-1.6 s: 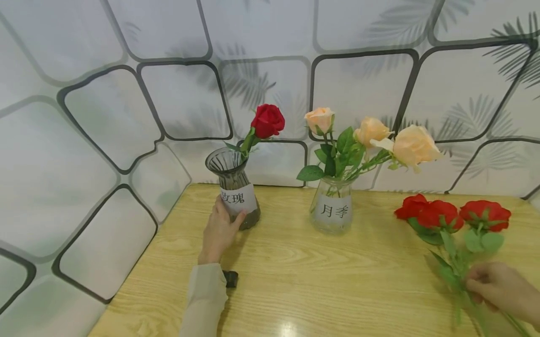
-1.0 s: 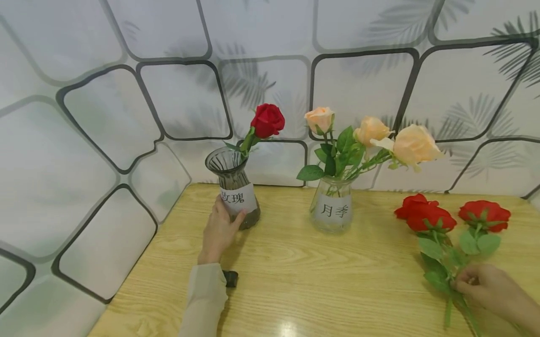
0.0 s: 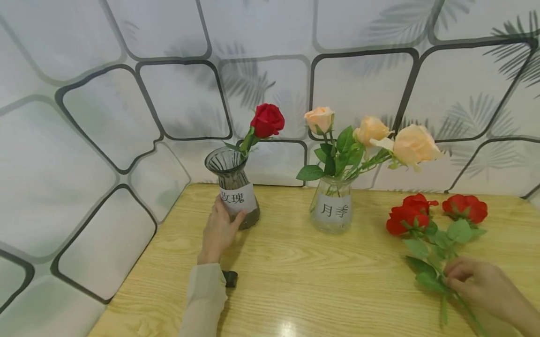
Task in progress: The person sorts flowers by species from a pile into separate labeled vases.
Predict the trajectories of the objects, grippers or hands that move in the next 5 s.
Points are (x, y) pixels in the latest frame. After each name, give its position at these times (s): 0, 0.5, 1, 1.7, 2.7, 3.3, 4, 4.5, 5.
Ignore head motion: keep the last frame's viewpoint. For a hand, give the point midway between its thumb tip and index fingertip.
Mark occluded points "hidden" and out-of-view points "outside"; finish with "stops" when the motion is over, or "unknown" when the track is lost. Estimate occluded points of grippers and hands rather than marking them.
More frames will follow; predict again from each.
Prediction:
red rose with leafy stem: (429, 258) (435, 249) (435, 248) (427, 262) (435, 255) (439, 260) (440, 260) stops
red rose with leafy stem: (453, 242) (453, 237) (456, 235) (454, 234) (445, 237) (441, 234) (438, 227) (435, 222) (435, 222)
right hand: (444, 279) (447, 277) (446, 274) (445, 283) (448, 292) (450, 289) unknown

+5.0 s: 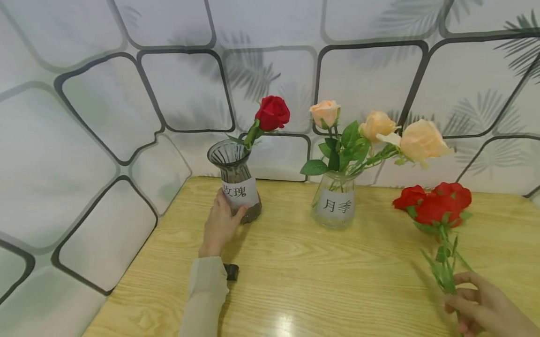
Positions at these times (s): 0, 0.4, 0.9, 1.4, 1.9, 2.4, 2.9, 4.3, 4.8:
red rose with leafy stem: (445, 255) (445, 253) (446, 252) (468, 250) (461, 238) (458, 234) (446, 225) (392, 205) (372, 197)
right hand: (447, 288) (444, 296) (444, 289) (448, 272) (436, 250) (422, 237) (409, 225) (360, 201) (342, 193)

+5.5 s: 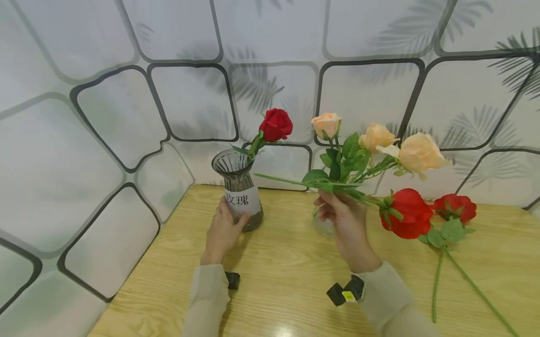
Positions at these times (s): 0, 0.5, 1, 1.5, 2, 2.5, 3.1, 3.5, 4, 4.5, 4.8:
red rose with leafy stem: (352, 194) (338, 180) (318, 168) (306, 160) (299, 150) (270, 147) (270, 134) (251, 140) (246, 151) stops
right hand: (320, 191) (305, 175) (285, 165) (271, 163) (266, 159) (250, 161) (260, 143) (250, 154) (263, 163) (286, 186) (299, 196)

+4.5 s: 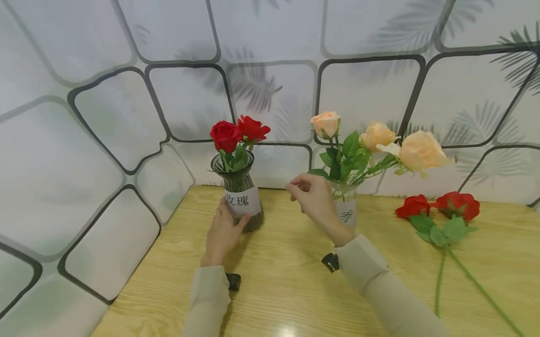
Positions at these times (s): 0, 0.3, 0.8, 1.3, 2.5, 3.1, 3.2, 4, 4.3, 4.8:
red rose with leafy stem: (450, 237) (450, 237) (450, 237) (450, 237) (450, 237) (450, 237) (450, 237) (450, 237) (447, 231) (442, 229)
right hand: (286, 186) (299, 196) (314, 212) (334, 216) (385, 229) (414, 241) (421, 241) (441, 257) stops

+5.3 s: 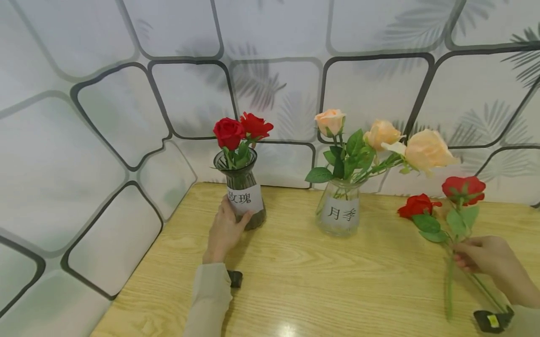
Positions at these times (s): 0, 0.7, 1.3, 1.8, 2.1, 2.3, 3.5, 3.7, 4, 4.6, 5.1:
red rose with leafy stem: (456, 227) (456, 222) (451, 220) (449, 219) (445, 217) (441, 217) (422, 212) (419, 210) (411, 210) (400, 214) (394, 209)
right hand: (450, 249) (442, 245) (431, 239) (426, 237) (421, 236) (416, 236) (383, 224) (379, 221) (371, 218) (360, 213) (355, 202)

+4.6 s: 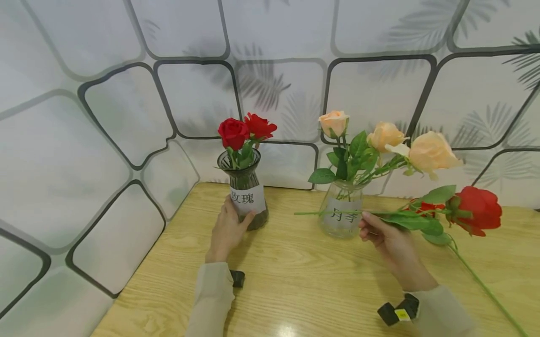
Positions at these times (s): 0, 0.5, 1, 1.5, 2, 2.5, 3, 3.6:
red rose with leafy stem: (404, 214) (398, 210) (389, 201) (374, 198) (363, 188) (358, 172) (346, 150) (318, 114)
right hand: (363, 215) (358, 204) (346, 194) (329, 188) (313, 178) (306, 167) (298, 151) (279, 141)

